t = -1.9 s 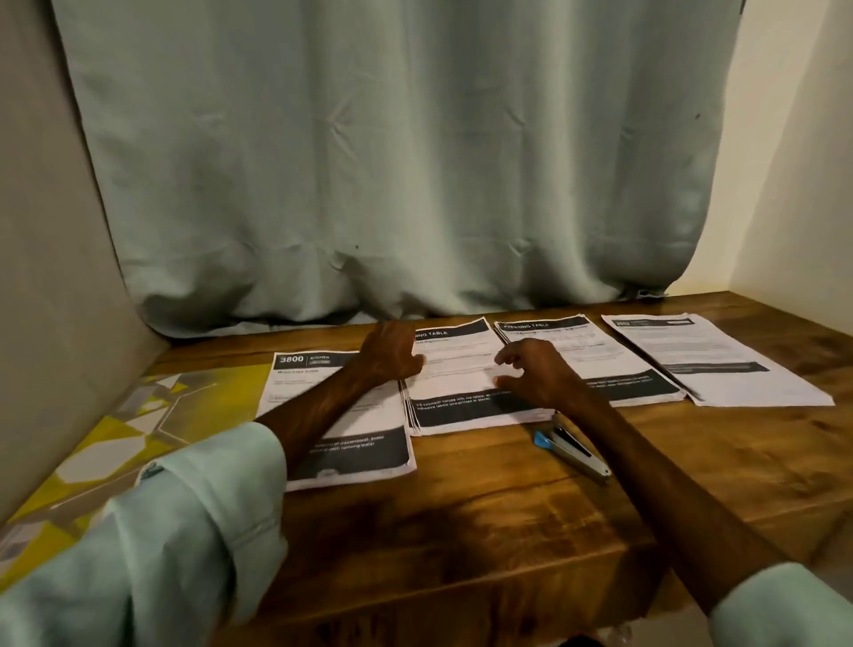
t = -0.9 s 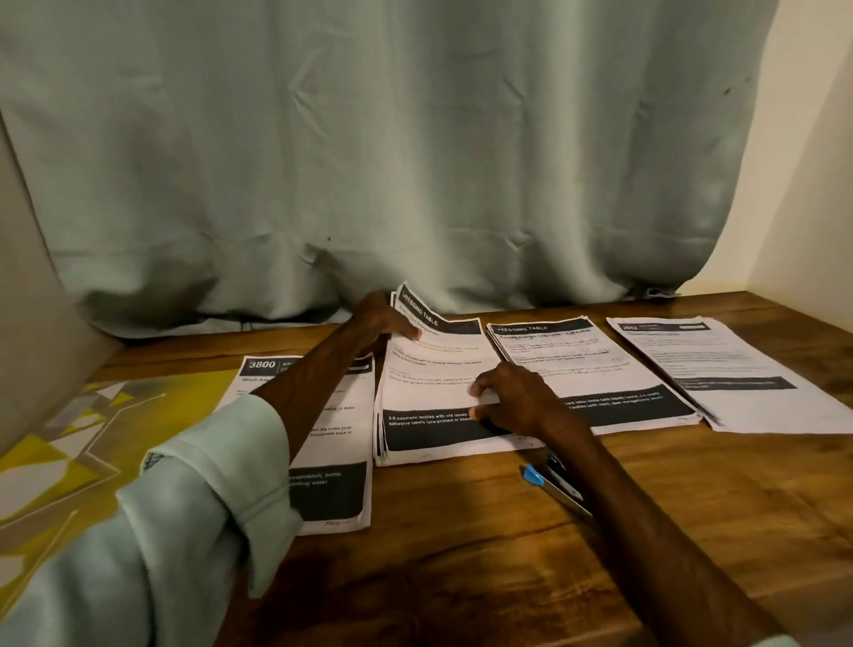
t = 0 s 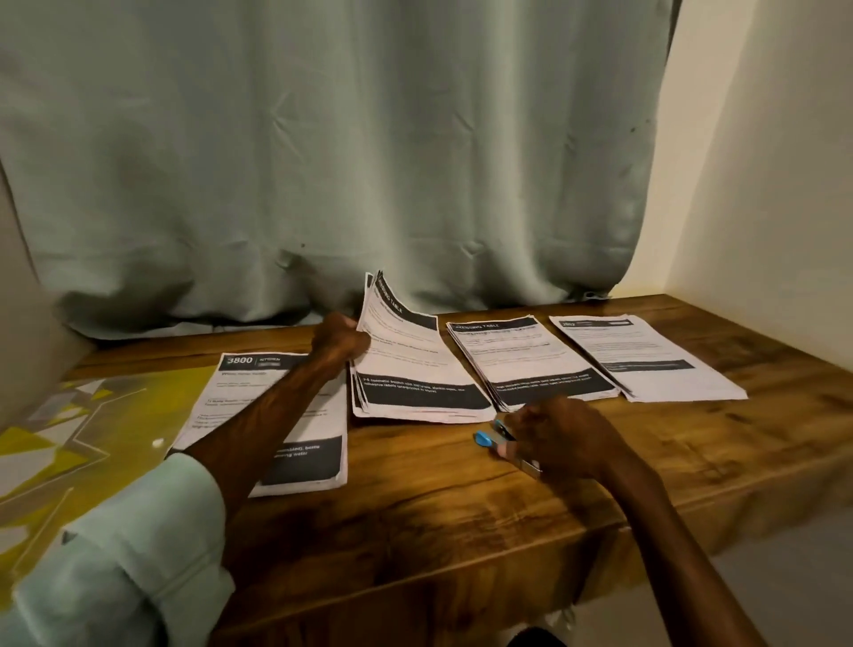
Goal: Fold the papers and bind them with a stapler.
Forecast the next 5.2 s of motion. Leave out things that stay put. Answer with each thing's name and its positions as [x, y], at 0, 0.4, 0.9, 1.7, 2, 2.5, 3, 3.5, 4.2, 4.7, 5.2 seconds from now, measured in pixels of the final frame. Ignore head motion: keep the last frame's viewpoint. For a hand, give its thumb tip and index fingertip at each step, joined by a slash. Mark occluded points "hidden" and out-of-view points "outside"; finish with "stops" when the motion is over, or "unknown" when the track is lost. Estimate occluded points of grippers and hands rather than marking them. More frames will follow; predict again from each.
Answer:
stack of printed Dressing Table papers: [411, 360] [399, 339] [397, 328] [400, 292] [417, 303] [417, 342] [426, 335] [444, 354] stops
silver and blue stapler: [509, 447] [566, 437] [616, 425] stops
left hand: [367, 346]/[364, 344] [350, 326]/[347, 315] [344, 319]/[340, 309] [355, 314]/[349, 303] [346, 305]/[347, 302] [358, 313]/[358, 309] [349, 319]/[346, 317] [381, 347]/[376, 345] [356, 274]/[370, 305] [347, 280]/[364, 304] [346, 276]/[363, 300]
right hand: [498, 446]/[511, 433] [577, 446]/[562, 431] [512, 395]/[518, 404] [464, 322]/[478, 319] [495, 307]/[506, 300] [485, 326]/[492, 316] [499, 323]/[523, 301] [510, 361]/[540, 340] [542, 287]/[525, 320] [550, 287]/[536, 313] [557, 286]/[534, 302]

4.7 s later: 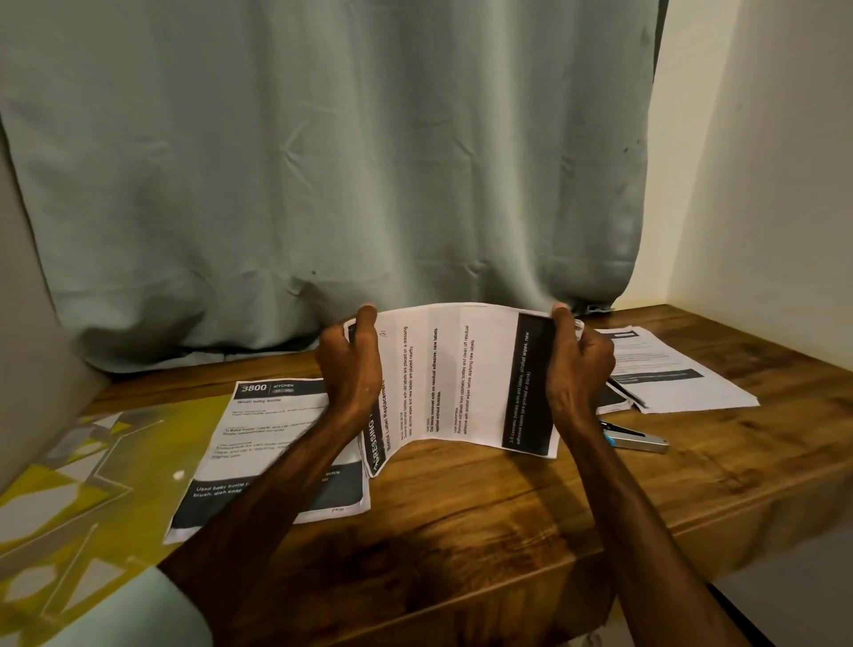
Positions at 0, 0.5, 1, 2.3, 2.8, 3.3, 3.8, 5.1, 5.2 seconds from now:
stack of printed Dressing Table papers: [460, 375] [460, 374] [460, 373] [456, 365] [469, 339] [478, 310] [467, 346] [457, 396] [458, 402]
left hand: [364, 306]/[382, 329] [364, 303]/[381, 325] [376, 303]/[387, 336] [390, 331]/[385, 325] [413, 269]/[403, 239] [435, 309]/[441, 311] [427, 358]/[437, 362] [379, 288]/[381, 295] [378, 287]/[378, 296]
right hand: [562, 305]/[550, 331] [570, 304]/[547, 320] [523, 360]/[543, 347] [540, 389]/[544, 368] [506, 356]/[509, 338] [508, 335]/[523, 321] [499, 377]/[513, 357] [483, 357]/[488, 340] [481, 360]/[486, 341]

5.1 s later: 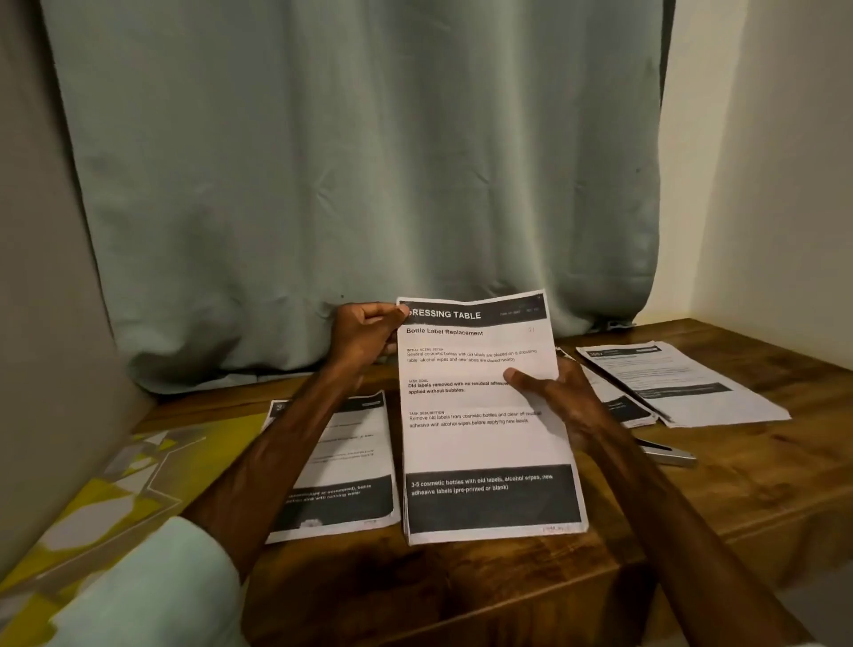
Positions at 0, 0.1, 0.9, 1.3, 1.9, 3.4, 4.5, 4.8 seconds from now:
stack of printed Dressing Table papers: [482, 411] [483, 417] [503, 471] [492, 480] [494, 489] [481, 498] [485, 498] [489, 494]
left hand: [406, 309]/[407, 316] [405, 309]/[405, 317] [400, 404]/[394, 409] [412, 402]/[393, 402] [450, 389]/[444, 379] [436, 389]/[442, 389] [448, 386]/[443, 383] [455, 379]/[448, 384]
right hand: [506, 373]/[510, 356] [504, 375]/[508, 358] [487, 389]/[486, 391] [456, 391]/[454, 390] [458, 397]/[453, 395] [452, 397]/[444, 388] [455, 398]/[448, 389] [457, 393]/[453, 386]

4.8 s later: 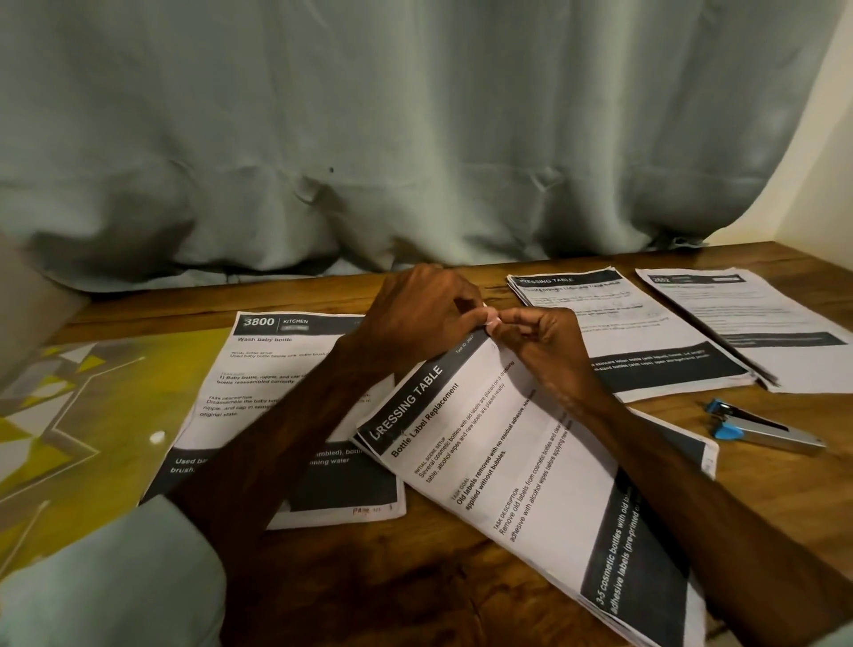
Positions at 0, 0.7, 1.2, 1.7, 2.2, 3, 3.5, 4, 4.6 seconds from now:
left hand: [494, 309]/[481, 313] [487, 303]/[485, 286] [482, 313]/[476, 309] [479, 310]/[476, 306] [485, 308]/[480, 308] stops

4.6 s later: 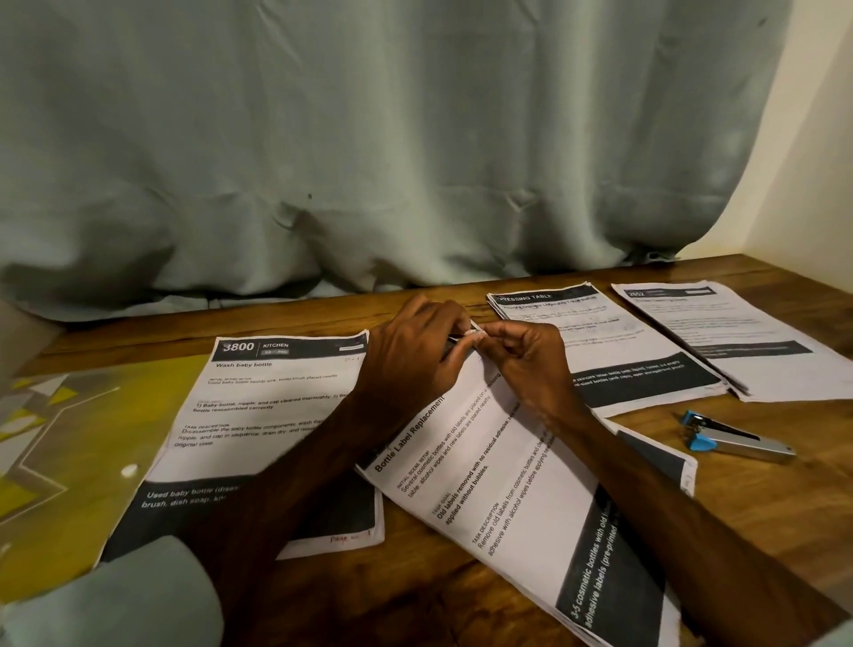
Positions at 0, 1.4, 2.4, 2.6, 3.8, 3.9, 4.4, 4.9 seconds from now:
left hand: [472, 328]/[459, 328] [464, 330]/[458, 326] [467, 325]/[460, 305] [468, 327]/[466, 317] [472, 325]/[463, 318] [474, 322]/[465, 316] [464, 319]/[462, 319] [469, 322]/[469, 317]

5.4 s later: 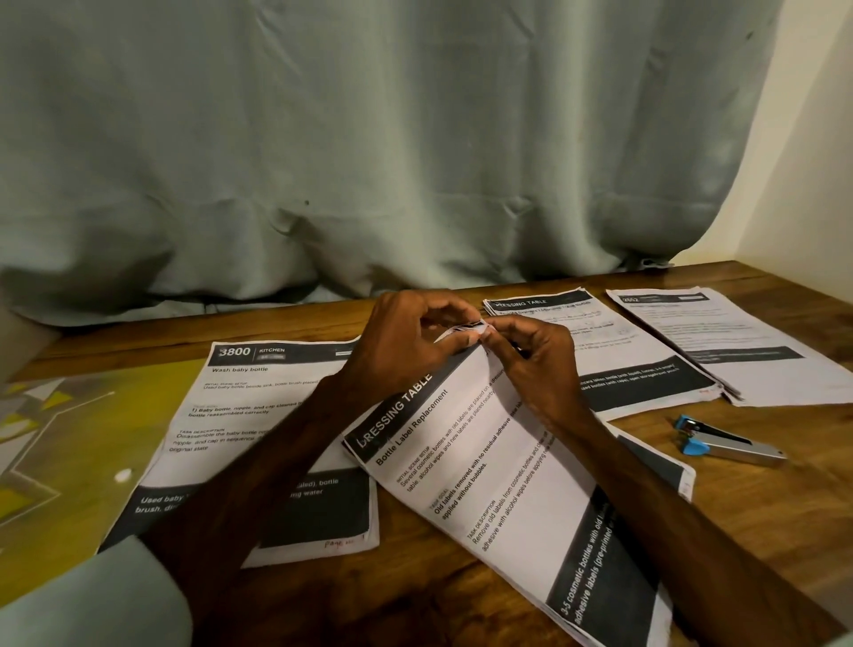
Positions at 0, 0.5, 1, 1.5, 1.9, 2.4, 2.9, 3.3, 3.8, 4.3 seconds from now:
left hand: [474, 335]/[477, 313] [471, 328]/[471, 313] [471, 316]/[480, 309] [477, 322]/[478, 319] [475, 323]/[482, 316] [471, 318]/[474, 314] [465, 324]/[469, 316] [469, 327]/[466, 319] [469, 330]/[470, 318] [477, 335]/[475, 320]
right hand: [484, 330]/[478, 317] [481, 333]/[475, 316] [482, 333]/[470, 329] [471, 342]/[460, 335] [477, 337]/[466, 335] [481, 337]/[470, 337] [482, 336]/[473, 338] [485, 334]/[475, 333] [515, 318]/[507, 316] [698, 468]/[690, 416]

